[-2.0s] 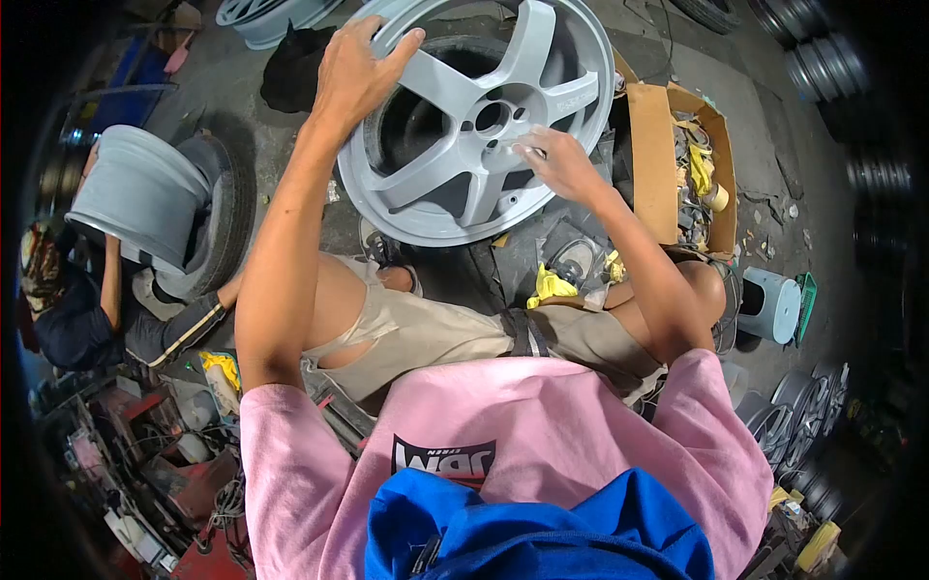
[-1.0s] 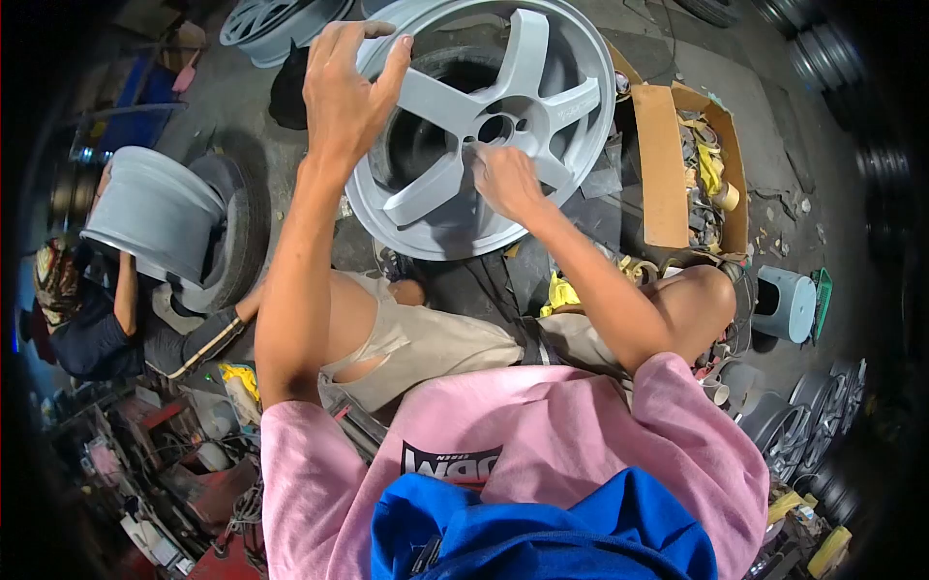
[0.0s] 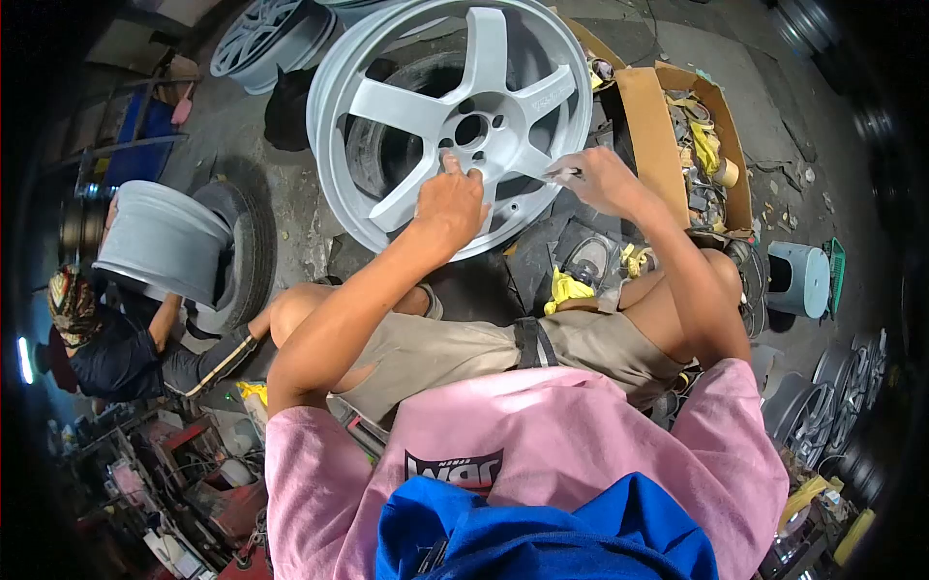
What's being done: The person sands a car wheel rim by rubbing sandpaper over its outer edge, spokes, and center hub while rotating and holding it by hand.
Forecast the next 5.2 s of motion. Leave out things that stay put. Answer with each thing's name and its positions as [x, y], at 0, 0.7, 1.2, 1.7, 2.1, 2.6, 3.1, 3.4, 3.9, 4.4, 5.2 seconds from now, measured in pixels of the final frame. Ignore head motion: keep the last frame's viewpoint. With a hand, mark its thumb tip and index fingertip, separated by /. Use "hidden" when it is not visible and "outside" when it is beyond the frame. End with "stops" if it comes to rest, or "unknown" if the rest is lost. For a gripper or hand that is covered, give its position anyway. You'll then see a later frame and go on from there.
gray six-spoke wheel rim: [463, 126] [469, 129] [460, 131] [461, 129] [434, 138] [432, 138] [447, 134] [448, 132] stops
small folded piece of sandpaper: [560, 174] [574, 168] [544, 185] [513, 166] [483, 160] [508, 159] [493, 167] [497, 169] [481, 159] stops
left hand: [487, 206]/[468, 182] [538, 240]/[513, 239] [502, 205]/[491, 190] [443, 165]/[425, 164] [418, 247]/[408, 212] [428, 243]/[413, 212] [438, 233]/[417, 210] [442, 235]/[419, 212] unknown
right hand: [569, 183]/[555, 170] [568, 179]/[581, 175] [539, 187]/[540, 176] [525, 187]/[515, 171] [498, 174]/[484, 161] [510, 160]/[503, 159] [503, 171]/[496, 164] [509, 174]/[498, 163] [479, 159]/[481, 159] [496, 170]/[490, 163] [485, 173]/[484, 164]

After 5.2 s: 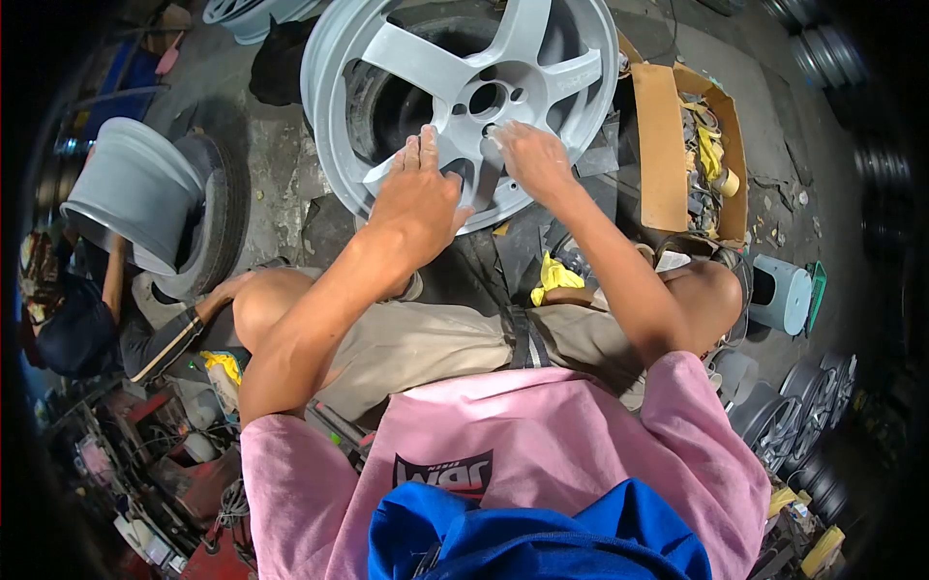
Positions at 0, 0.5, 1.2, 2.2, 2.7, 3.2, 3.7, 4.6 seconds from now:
small folded piece of sandpaper: [493, 135] [491, 140] [493, 132] [526, 162] [518, 162] [510, 165] [522, 176] [509, 110]
left hand: [461, 210]/[441, 181] [462, 209]/[441, 182] [465, 204]/[446, 174] [493, 188]/[490, 174] [499, 169]/[493, 157] [505, 167]/[502, 181] [518, 172]/[514, 180] [298, 75]/[300, 79]
right hand: [497, 147]/[495, 137] [489, 138]/[490, 139] [505, 148]/[510, 149] [514, 163]/[511, 162] [518, 178]/[513, 169] [511, 176]/[515, 171] [533, 168]/[522, 173] [515, 122]/[506, 109]

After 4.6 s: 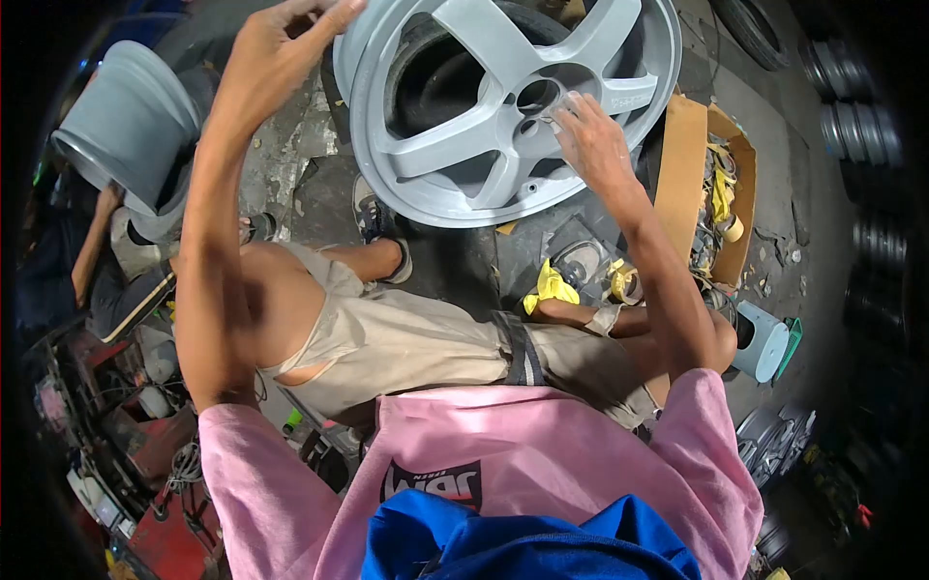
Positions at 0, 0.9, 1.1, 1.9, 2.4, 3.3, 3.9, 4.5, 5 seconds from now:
small folded piece of sandpaper: [557, 113] [549, 111] [546, 116] [537, 101] [537, 132] [567, 97] [557, 114] [558, 109] [551, 116]
left hand: [350, 14]/[347, 21] [411, 39]/[366, 51] [412, 38]/[370, 50] [406, 36]/[367, 53] [407, 37]/[369, 54] [407, 37]/[367, 47] [411, 34]/[375, 44] [416, 33]/[390, 40] [410, 32]/[376, 42]
right hand: [560, 128]/[555, 112] [550, 129]/[543, 114] [535, 123]/[537, 113] [543, 86]/[539, 85] [545, 118]/[542, 123] [562, 94]/[567, 92] [554, 122]/[556, 107] [572, 132]/[555, 112] [547, 129]/[540, 118]

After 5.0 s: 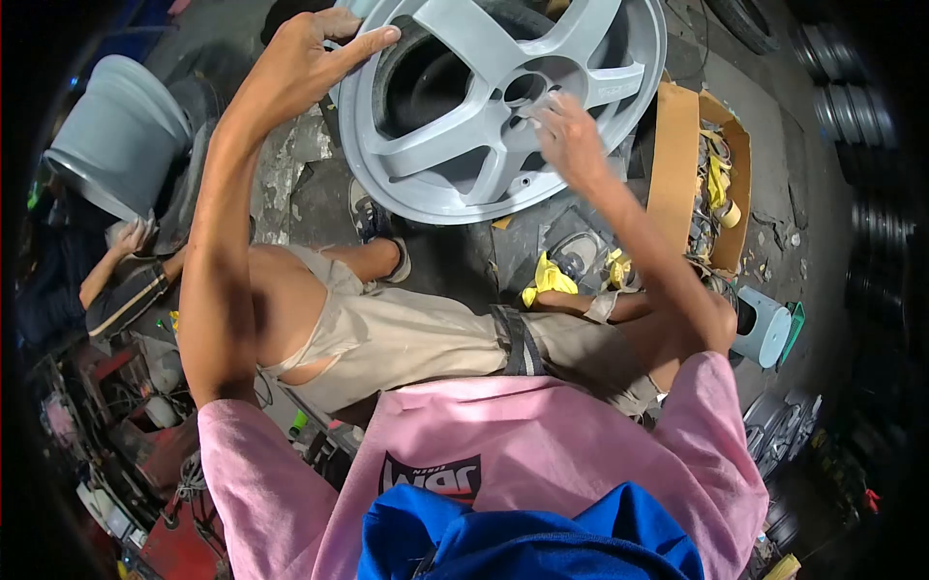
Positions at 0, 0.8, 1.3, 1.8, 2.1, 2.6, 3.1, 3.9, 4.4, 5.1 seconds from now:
small folded piece of sandpaper: [539, 109] [522, 107] [538, 91] [544, 91] [528, 113] [551, 111] [638, 156] [592, 210] [603, 198] [597, 199]
left hand: [393, 35]/[361, 45] [398, 38]/[362, 48] [389, 36]/[353, 48] [401, 37]/[369, 40] [394, 37]/[339, 54] [395, 41]/[342, 57] [490, 114]/[480, 100] [580, 223]/[565, 230] [591, 212]/[579, 218] [596, 192]/[587, 205]
right hand: [535, 121]/[528, 111] [524, 107]/[519, 98] [544, 109]/[546, 104] [556, 88]/[538, 75] [536, 110]/[524, 95] [557, 117]/[547, 112] [639, 151]/[643, 152] [606, 231]/[611, 213] [622, 217]/[623, 182] [611, 219]/[624, 189]

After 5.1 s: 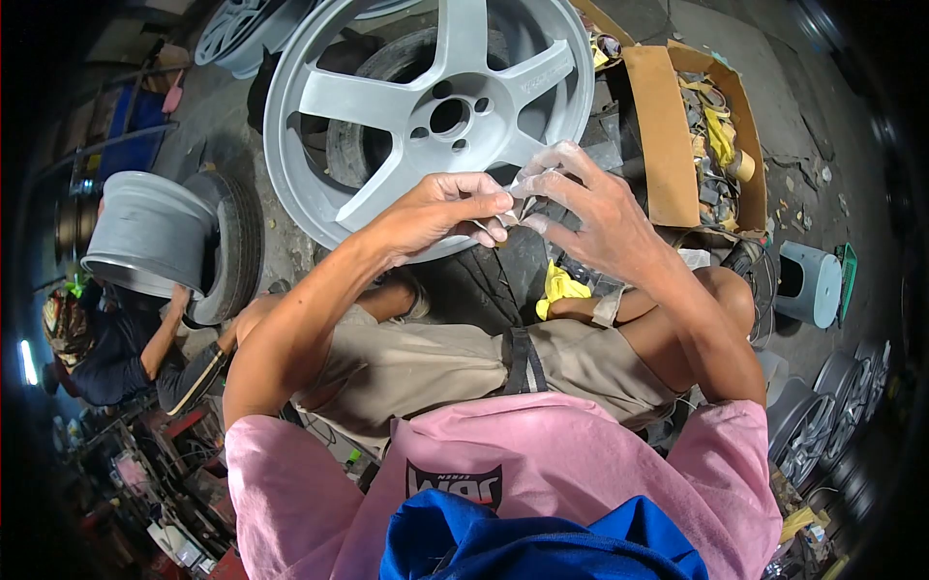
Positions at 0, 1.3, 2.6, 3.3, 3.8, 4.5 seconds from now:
gray six-spoke wheel rim: [438, 113] [438, 113] [438, 113] [433, 108] [427, 102] [424, 101]
small folded piece of sandpaper: [511, 207] [568, 171] [561, 163] [481, 155] [469, 107] [462, 124]
left hand: [505, 201]/[508, 215] [480, 199]/[477, 190] [514, 195]/[516, 173] [315, 39]/[292, 40] [302, 31]/[292, 38] [295, 30]/[287, 38]
right hand: [538, 221]/[531, 187] [567, 180]/[564, 162] [569, 168]/[561, 157] [489, 173]/[481, 154] [469, 122]/[467, 102] [461, 140]/[460, 119]

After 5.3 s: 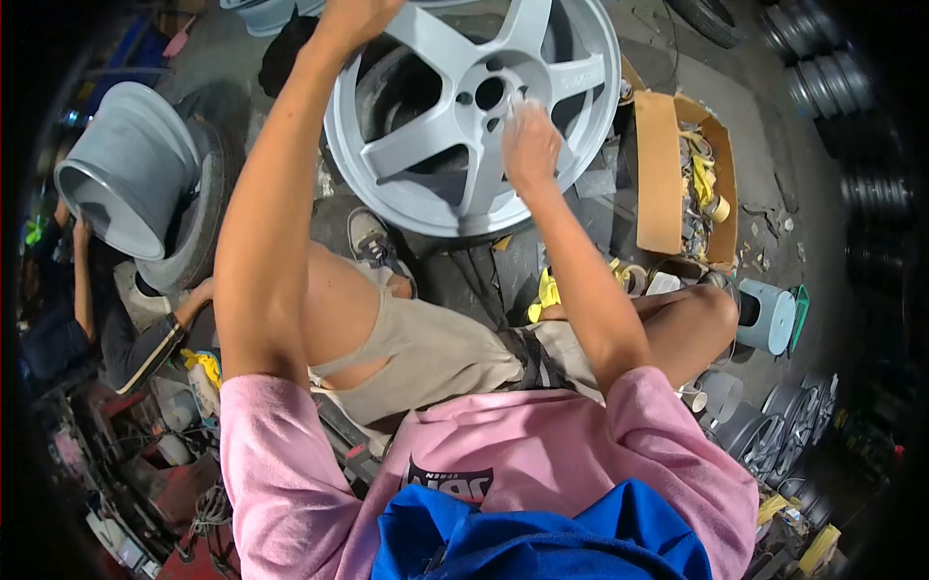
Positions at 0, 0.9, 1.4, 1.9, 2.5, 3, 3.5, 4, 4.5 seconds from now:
small folded piece of sandpaper: [515, 106] [515, 86] [499, 72] [506, 80] [484, 105] [499, 90] [491, 74] [468, 113] [510, 131]
right hand: [510, 120]/[514, 101] [510, 103]/[514, 80] [499, 83]/[502, 61] [493, 107]/[497, 81] [487, 122]/[480, 94] [500, 116]/[490, 91] [497, 92]/[493, 64] [479, 127]/[463, 110] [526, 150]/[511, 140]

